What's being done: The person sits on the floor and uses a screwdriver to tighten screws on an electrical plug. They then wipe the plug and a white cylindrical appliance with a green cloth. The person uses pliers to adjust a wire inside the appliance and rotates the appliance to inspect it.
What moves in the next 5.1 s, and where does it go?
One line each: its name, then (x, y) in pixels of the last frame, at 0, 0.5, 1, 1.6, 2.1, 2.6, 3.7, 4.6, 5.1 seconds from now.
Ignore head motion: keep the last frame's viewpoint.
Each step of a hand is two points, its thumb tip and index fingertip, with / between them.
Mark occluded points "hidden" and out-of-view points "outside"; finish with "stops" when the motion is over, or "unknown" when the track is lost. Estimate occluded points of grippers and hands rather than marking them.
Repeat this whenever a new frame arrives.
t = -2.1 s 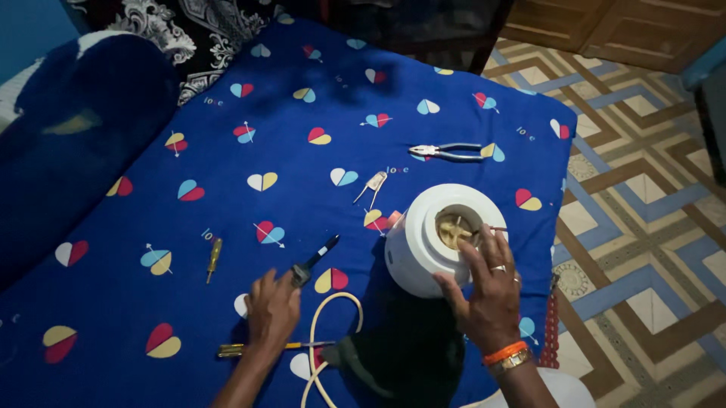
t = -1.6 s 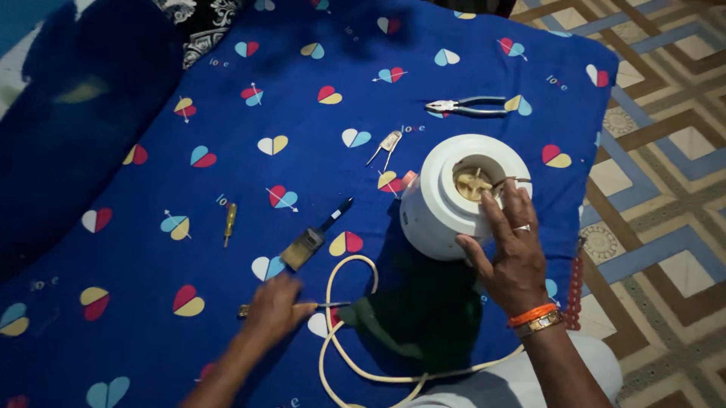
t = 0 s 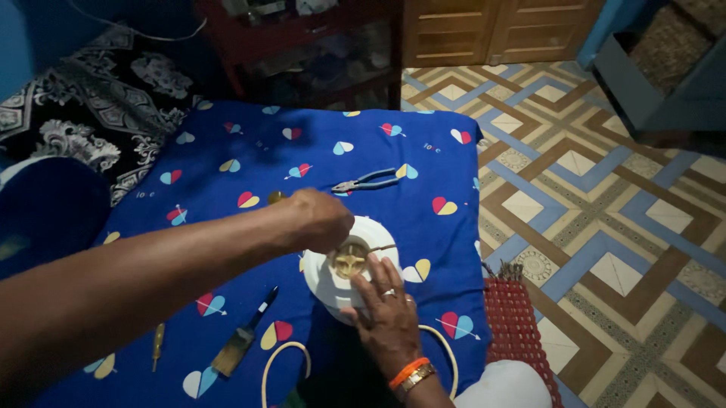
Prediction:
long yellow-handled screwdriver: (286, 205) (260, 230) (289, 231) (274, 215) (305, 201) (291, 208) (290, 224) (318, 201) (268, 224)
left hand: (330, 245)/(327, 241) (308, 255)/(310, 256) (328, 259)/(327, 257) (318, 242)/(315, 246) (343, 244)/(337, 244) (327, 245)/(321, 242) (321, 254)/(320, 248) (330, 253)/(330, 245) (310, 244)/(316, 246)

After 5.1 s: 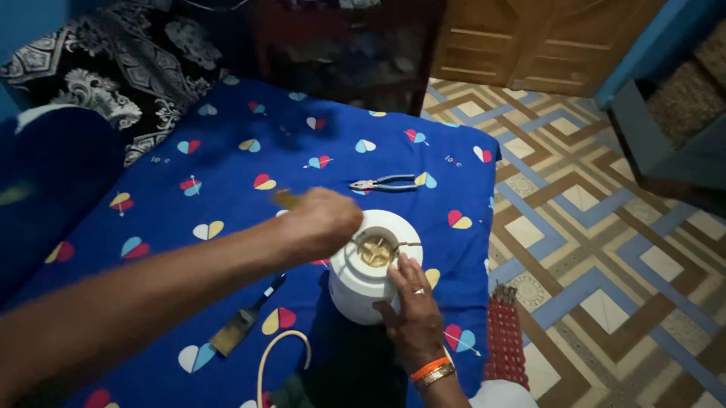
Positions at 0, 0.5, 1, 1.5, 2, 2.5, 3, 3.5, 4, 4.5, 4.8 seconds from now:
white cylindrical appliance with pink trim: (373, 265) (355, 263) (394, 291) (459, 307) (463, 303) (455, 306) (460, 303) (468, 304) (472, 291) (462, 270) (442, 250)
long yellow-handled screwdriver: (295, 205) outside (258, 339) stops
left hand: (339, 231)/(342, 234) (231, 375)/(228, 350) (310, 321)/(295, 303) (392, 301)/(393, 276) (393, 299)/(399, 281) (380, 302)/(392, 288) (380, 299)/(392, 287) (392, 291)/(399, 276) (409, 286)/(412, 260) (402, 270)/(402, 248) (383, 257)/(384, 246)
right hand: (377, 302)/(389, 266) (333, 297)/(354, 256) (408, 365)/(436, 340) (514, 358)/(513, 349) (497, 355)/(509, 348) (493, 360)/(515, 345) (493, 364)/(511, 349) (525, 364)/(525, 351) (543, 334)/(534, 329) (516, 297)/(517, 303) (488, 267)/(498, 258)

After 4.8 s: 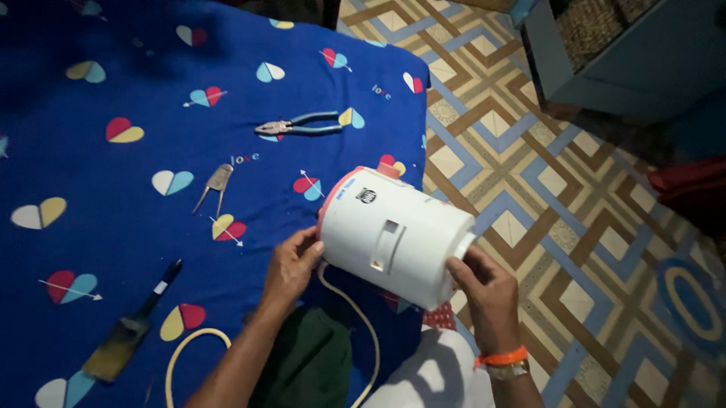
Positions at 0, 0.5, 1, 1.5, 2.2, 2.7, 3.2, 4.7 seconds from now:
white cylindrical appliance with pink trim: (395, 236) (368, 234) (370, 253) (373, 299) (381, 303) (383, 300) (382, 299) (388, 295)
long yellow-handled screwdriver: outside outside outside outside outside outside outside (320, 392)
left hand: (322, 244)/(323, 228) (368, 248)/(354, 199) (374, 300)/(357, 240) (384, 386)/(354, 325) (353, 260)/(343, 232) (352, 260)/(340, 232) (295, 276)/(288, 254) outside/(291, 402)
right hand: (454, 264)/(459, 246) (379, 260)/(399, 232) (433, 262)/(450, 230) (421, 312)/(426, 288) (422, 314)/(425, 309) (423, 320)/(423, 308) (422, 317)/(430, 305) (401, 349)/(438, 301)

